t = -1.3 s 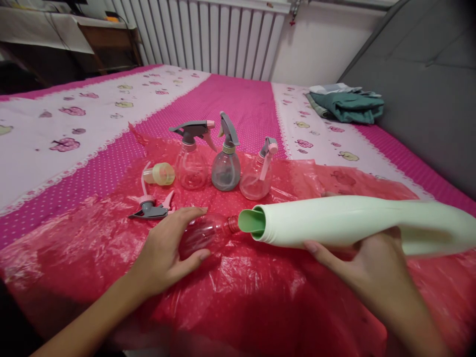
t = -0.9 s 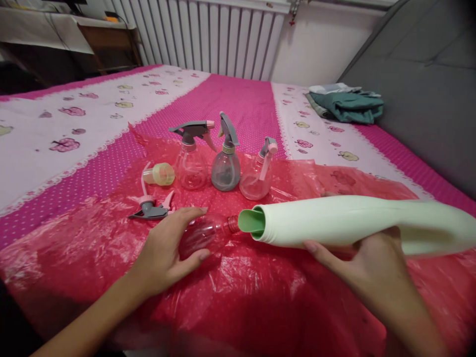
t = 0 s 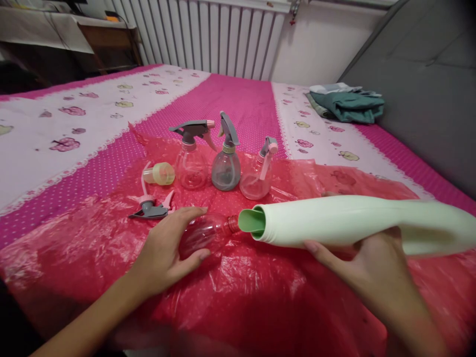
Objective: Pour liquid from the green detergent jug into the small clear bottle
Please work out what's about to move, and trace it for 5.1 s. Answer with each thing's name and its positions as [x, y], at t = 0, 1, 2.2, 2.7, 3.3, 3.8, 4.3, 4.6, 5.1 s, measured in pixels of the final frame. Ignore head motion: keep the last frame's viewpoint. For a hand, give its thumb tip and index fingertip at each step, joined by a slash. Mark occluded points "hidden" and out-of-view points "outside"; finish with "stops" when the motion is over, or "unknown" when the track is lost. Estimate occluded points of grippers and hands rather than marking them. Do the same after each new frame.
right hand: [307, 237]/[321, 215] [308, 237]/[322, 215] [306, 236]/[322, 214] [308, 237]/[322, 214] [307, 237]/[322, 207] [307, 238]/[321, 211] [308, 239]/[321, 217] [306, 240]/[326, 220] [311, 244]/[329, 206]

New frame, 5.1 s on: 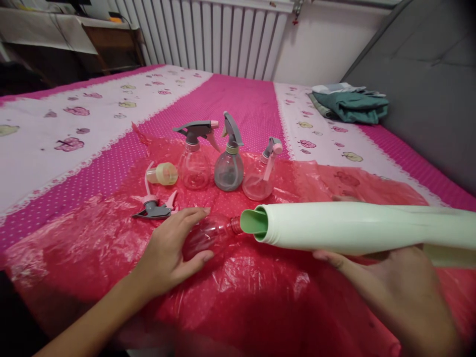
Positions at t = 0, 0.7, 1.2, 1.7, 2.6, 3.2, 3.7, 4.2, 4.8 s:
pale green detergent jug: [376, 228] [385, 234] [386, 235] [387, 236] [387, 237] [383, 234] [380, 233] [384, 244] [375, 234]
right hand: [316, 245]/[334, 207] [322, 250]/[352, 202] [323, 249]/[350, 206] [323, 252]/[351, 207] [325, 253]/[350, 208] [323, 254]/[352, 204] [323, 250]/[347, 208] [325, 262]/[353, 217] [320, 253]/[340, 236]

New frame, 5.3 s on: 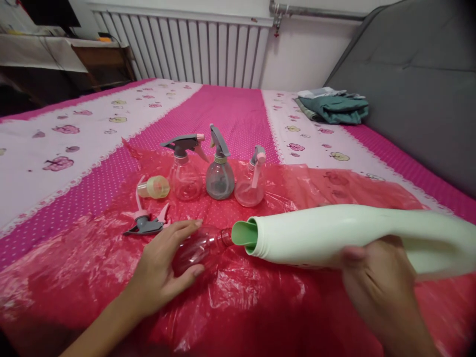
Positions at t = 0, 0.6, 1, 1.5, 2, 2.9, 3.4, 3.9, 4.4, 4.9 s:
right hand: [327, 243]/[330, 249] [337, 238]/[332, 240] [339, 239]/[333, 242] [338, 235]/[332, 239] [339, 235]/[332, 240] [340, 234]/[331, 240] stops

